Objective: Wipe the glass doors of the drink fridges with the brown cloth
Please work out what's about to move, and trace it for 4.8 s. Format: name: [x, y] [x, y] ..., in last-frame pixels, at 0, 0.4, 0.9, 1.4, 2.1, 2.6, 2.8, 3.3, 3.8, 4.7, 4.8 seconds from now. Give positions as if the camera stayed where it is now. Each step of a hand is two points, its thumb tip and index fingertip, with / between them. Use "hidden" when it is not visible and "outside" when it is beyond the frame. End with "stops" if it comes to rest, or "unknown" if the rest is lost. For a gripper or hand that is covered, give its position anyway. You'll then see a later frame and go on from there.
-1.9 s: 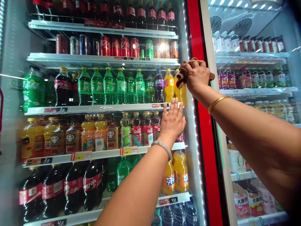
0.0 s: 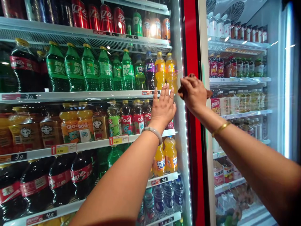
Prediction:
brown cloth: [194, 89] [196, 110] [195, 103] [193, 100] [193, 115] [197, 150] [195, 134] [197, 165] [198, 172] [201, 192] [200, 183]
left hand: [174, 104]/[174, 88] [174, 105]/[174, 90] [175, 122]/[173, 107] [175, 123]/[173, 108] [174, 134]/[173, 119] [177, 149]/[174, 135] [177, 152]/[175, 138] [176, 153]/[175, 140] [179, 164]/[176, 151] [183, 190]/[181, 175] [184, 190]/[181, 176]
right hand: [182, 90]/[180, 81] [187, 113]/[184, 104] [184, 105]/[183, 93] [182, 103]/[180, 94] [182, 117]/[181, 108] [184, 151]/[182, 143] [184, 135]/[183, 126] [187, 166]/[183, 158] [187, 175]/[184, 167] [190, 195]/[186, 187] [189, 186]/[187, 177]

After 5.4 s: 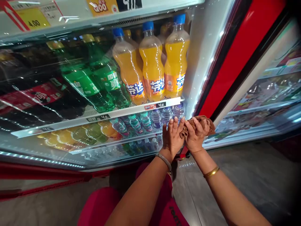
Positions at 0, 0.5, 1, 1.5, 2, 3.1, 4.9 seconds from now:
brown cloth: [198, 127] [196, 130] [192, 128] [182, 118] [165, 77] [68, 78] outside
left hand: [182, 131]/[184, 120] [180, 138]/[182, 127] [173, 132]/[170, 119] [154, 121]/[150, 103] [125, 103]/[107, 76] [54, 110]/[8, 77] outside
right hand: [186, 128]/[184, 122] [185, 132]/[183, 125] [177, 131]/[174, 125] [163, 125]/[158, 115] [142, 95]/[124, 72] [63, 100]/[5, 87] outside

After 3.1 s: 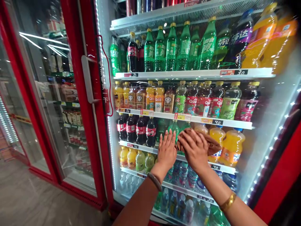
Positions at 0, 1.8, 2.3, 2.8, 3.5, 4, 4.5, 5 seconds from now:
brown cloth: [200, 142] [177, 128] [165, 109] [152, 90] [138, 68] [120, 51] [111, 34] [96, 21]
left hand: [173, 145]/[175, 132] [157, 135]/[156, 123] [152, 124]/[151, 113] [137, 101]/[137, 88] [117, 84]/[120, 71] [107, 69]/[106, 51] [99, 51]/[97, 36] [88, 36]/[86, 14]
right hand: [185, 145]/[178, 136] [168, 136]/[168, 135] unknown

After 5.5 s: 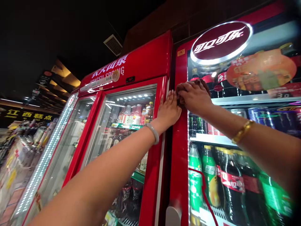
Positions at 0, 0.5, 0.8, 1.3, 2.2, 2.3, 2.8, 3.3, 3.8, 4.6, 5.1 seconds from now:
brown cloth: [194, 91] [189, 83] [187, 78] [185, 79] [180, 105] [179, 103] [181, 125] [185, 156] [187, 186] outside outside
left hand: [176, 105]/[174, 93] [172, 91]/[172, 79] [171, 92]/[170, 78] [170, 92]/[172, 80] [166, 115]/[168, 99] [165, 118]/[169, 101] [165, 135]/[170, 119] [164, 161]/[170, 140] [165, 189]/[172, 164] outside/[161, 207] outside
right hand: [181, 97]/[177, 90] [177, 88]/[175, 82] [175, 80]/[177, 74] [175, 82]/[175, 79] [169, 109]/[170, 101] [169, 105]/[170, 98] [169, 132]/[170, 120] [170, 163]/[168, 154] [172, 188]/[167, 181] outside/[163, 220] outside

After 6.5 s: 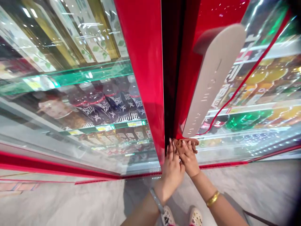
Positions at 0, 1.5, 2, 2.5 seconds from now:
brown cloth: [186, 145] [201, 123] outside hidden
red-framed glass fridge door: [249, 82] outside hidden hidden
left hand: [177, 161]/[176, 142] [213, 144]/[183, 118] unknown
right hand: [180, 153]/[174, 150] [195, 120]/[194, 114] outside unknown

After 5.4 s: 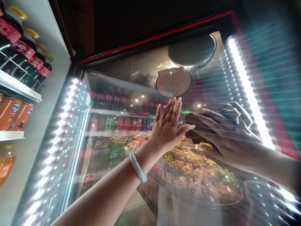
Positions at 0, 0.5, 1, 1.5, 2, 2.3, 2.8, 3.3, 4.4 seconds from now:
brown cloth: [216, 126] [211, 93] [218, 85] [201, 94] [192, 97] [171, 86] [163, 90] [154, 92] [148, 87]
left hand: [196, 128]/[183, 100] [184, 95]/[174, 78] [183, 97]/[173, 81] [176, 91]/[167, 78] [155, 94]/[152, 80] [153, 101]/[147, 87] [147, 100]/[143, 86] [138, 100]/[132, 88] [121, 114]/[117, 100]
right hand: [200, 144]/[188, 130] [190, 99]/[187, 89] [196, 88]/[194, 78] [183, 99]/[179, 88] [175, 102]/[170, 90] [157, 93]/[154, 85] [150, 96]/[148, 91] [143, 97]/[141, 90] [132, 91]/[135, 88]

